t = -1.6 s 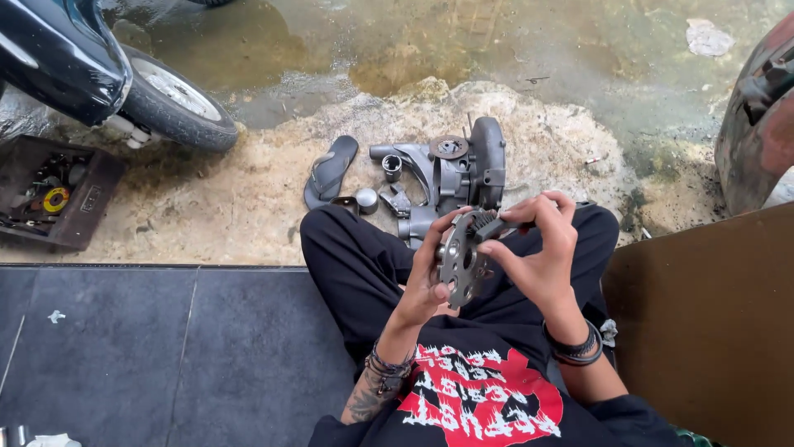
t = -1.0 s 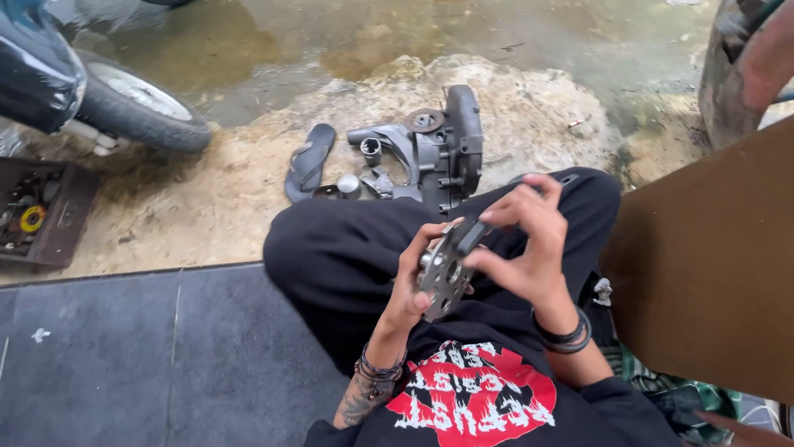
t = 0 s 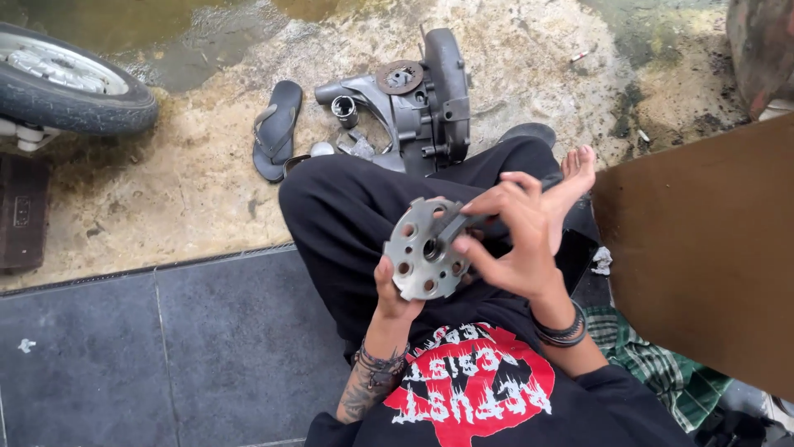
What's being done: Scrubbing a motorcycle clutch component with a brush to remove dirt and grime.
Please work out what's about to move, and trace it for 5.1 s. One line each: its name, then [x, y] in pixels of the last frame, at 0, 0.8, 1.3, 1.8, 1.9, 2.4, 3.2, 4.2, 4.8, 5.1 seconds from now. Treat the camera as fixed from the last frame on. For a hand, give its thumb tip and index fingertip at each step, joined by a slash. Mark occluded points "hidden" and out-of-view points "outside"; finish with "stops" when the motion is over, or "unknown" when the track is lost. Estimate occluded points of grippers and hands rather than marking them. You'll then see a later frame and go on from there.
round metal clutch plate with holes: [429, 250] [417, 216] [404, 219] [402, 223] stops
black long-handled wire brush: [494, 206] [492, 217] [476, 221] [479, 234] [481, 226] [482, 220] [479, 225] [469, 247] [474, 241] [482, 224]
left hand: [384, 260]/[417, 225] [380, 241]/[409, 172] [379, 249]/[397, 180] [380, 255]/[402, 185] [384, 255]/[404, 186] [386, 249]/[405, 181] [380, 255]/[400, 185] [371, 251]/[397, 187] stops
right hand: [450, 238]/[463, 208] [464, 217]/[470, 211] [451, 221]/[457, 215] [451, 224]/[459, 219] [453, 225]/[462, 221] [453, 222]/[461, 218] [447, 224]/[455, 220] [437, 240]/[446, 234] [446, 230]/[454, 227] [449, 223]/[459, 221]

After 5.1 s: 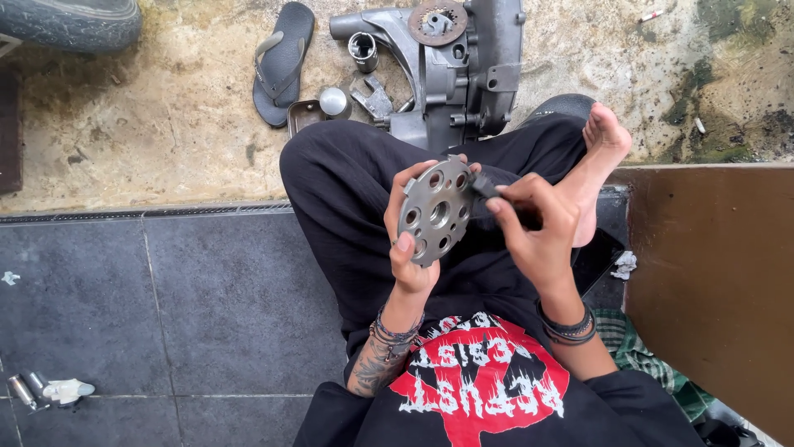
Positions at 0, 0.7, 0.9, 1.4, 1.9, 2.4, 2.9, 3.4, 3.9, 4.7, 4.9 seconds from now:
round metal clutch plate with holes: [437, 212] [437, 215] [439, 216] [441, 216] [443, 212] [436, 212] [449, 221] [454, 214] [453, 206] [448, 215] [442, 216]
black long-handled wire brush: [521, 212] [506, 240] [508, 243] [514, 236] [518, 230] [491, 260] [597, 242] [595, 291] [488, 248] [510, 230] [506, 237]
left hand: [406, 240]/[438, 161] [401, 248]/[440, 167] [402, 247]/[441, 166] [405, 246]/[443, 165] [408, 249]/[445, 165] [407, 241]/[436, 164] [399, 244]/[454, 170] [408, 231]/[440, 175] [439, 231]/[445, 169] [422, 239]/[449, 170] [413, 239]/[445, 172]
right hand: [483, 206]/[495, 205] [470, 226]/[484, 223] [473, 227]/[487, 223] [475, 226]/[489, 221] [481, 222]/[491, 216] [468, 244]/[474, 243] [567, 235]/[581, 220] [591, 295]/[613, 268] [476, 247]/[484, 230] [479, 226]/[484, 217] [482, 227]/[489, 219]

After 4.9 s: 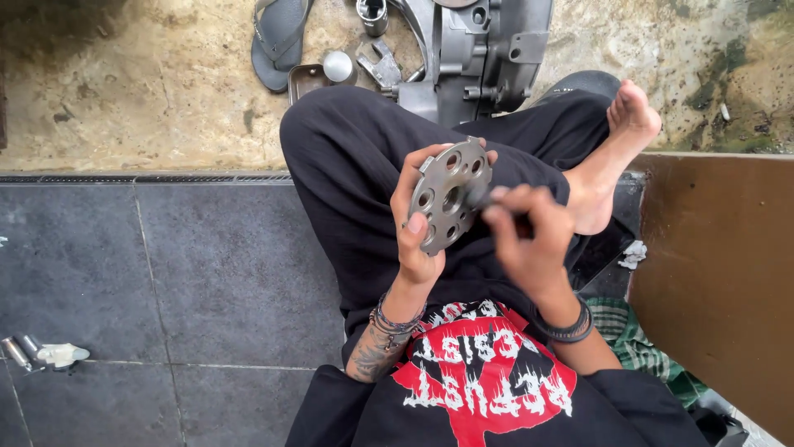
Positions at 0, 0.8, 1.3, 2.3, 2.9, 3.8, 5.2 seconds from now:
round metal clutch plate with holes: [450, 196] [448, 199] [452, 201] [461, 207] [457, 201] [450, 178] [449, 178]
black long-handled wire brush: [515, 219] [502, 248] [504, 252] [514, 252] [525, 223] [508, 200] [509, 201]
left hand: [419, 221]/[455, 147] [410, 217]/[457, 147] [416, 226]/[460, 150] [418, 221]/[472, 154] [411, 210]/[467, 152] [400, 174]/[435, 147] [411, 173]/[434, 143]
right hand: [490, 207]/[498, 198] [473, 229]/[485, 221] [473, 235]/[483, 229] [482, 235]/[491, 220] [493, 213]/[500, 198] [481, 193]/[488, 188] [474, 186]/[482, 182]

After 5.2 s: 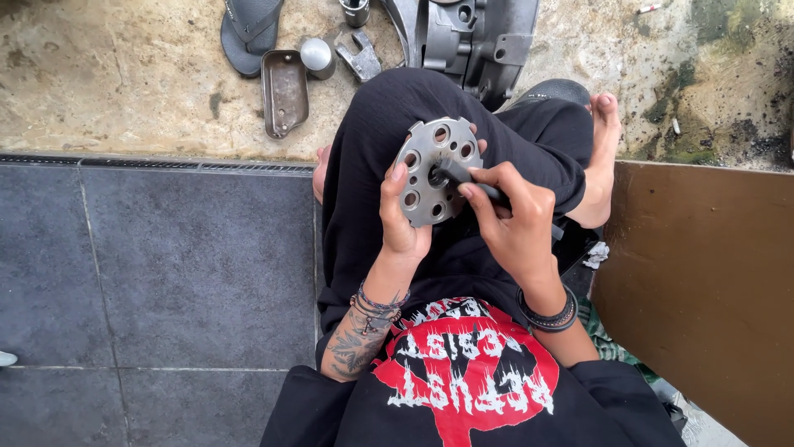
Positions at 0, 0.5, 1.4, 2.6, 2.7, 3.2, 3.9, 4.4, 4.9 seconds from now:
black long-handled wire brush: [496, 197] [479, 215] [565, 156] [533, 173] [514, 190] [507, 189] [536, 122] [599, 116] [503, 205]
left hand: [399, 165]/[422, 136] [390, 166]/[417, 147] [382, 176]/[421, 139] [378, 163]/[418, 142] [377, 163]/[415, 139] [381, 160]/[429, 130] [359, 169]/[411, 146] [368, 169]/[414, 148] [367, 154]/[398, 158]
right hand: [462, 181]/[470, 177] [447, 199]/[456, 192] [554, 160]/[581, 140] [511, 172]/[508, 178] [495, 183]/[494, 189] [481, 188]/[483, 190] [504, 130]/[496, 132] [571, 107]/[573, 110] [514, 207]/[491, 180]

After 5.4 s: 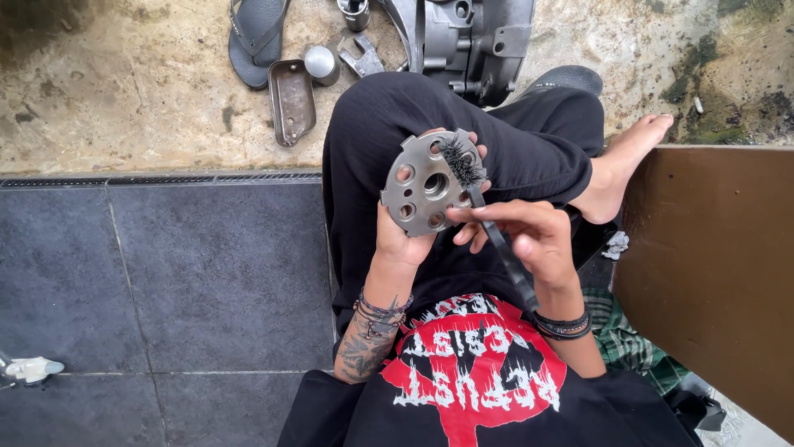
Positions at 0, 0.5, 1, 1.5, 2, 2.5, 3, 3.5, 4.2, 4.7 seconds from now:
round metal clutch plate with holes: [433, 184] [435, 185] [432, 187] [429, 190] [435, 198] [435, 195] [440, 198] stops
black long-handled wire brush: [491, 228] [479, 215] [476, 217] [487, 202] [509, 191] [495, 201] [499, 201] [510, 200] [506, 196] [500, 207]
left hand: [403, 168]/[438, 130] [402, 166]/[441, 135] [400, 169]/[441, 136] [395, 175]/[437, 137] [406, 180]/[446, 145] [410, 179]/[449, 144] [410, 184]/[453, 148] [405, 186]/[448, 145] [405, 203]/[453, 145] [407, 200]/[455, 145]
right hand: [513, 248]/[478, 214] [487, 216]/[477, 188] [483, 214]/[472, 197] [498, 201]/[490, 183] [514, 186]/[500, 173] [501, 199]/[491, 174] [508, 201]/[492, 169] [515, 204]/[508, 167] [509, 199]/[497, 164] [506, 211]/[495, 176]

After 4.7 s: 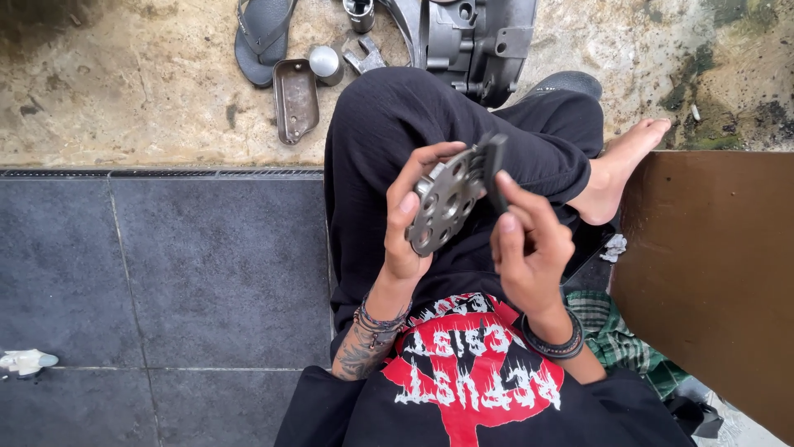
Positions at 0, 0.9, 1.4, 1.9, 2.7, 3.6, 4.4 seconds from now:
round metal clutch plate with holes: [447, 202] [443, 205] [437, 205] [433, 204] [426, 202] stops
black long-handled wire brush: [505, 211] [497, 220] [493, 222] [488, 223] [477, 234] [478, 226] [478, 221]
left hand: [414, 200]/[462, 148] [406, 202]/[457, 152] [400, 203]/[451, 154] [392, 201]/[443, 152] [384, 200]/[438, 148] [381, 198]/[433, 148] [374, 198]/[424, 149]
right hand: [510, 215]/[500, 180] [501, 221]/[488, 187] [495, 221]/[482, 189] [492, 222]/[476, 189] [480, 230]/[464, 199] [483, 226]/[465, 192] [482, 218]/[464, 186]

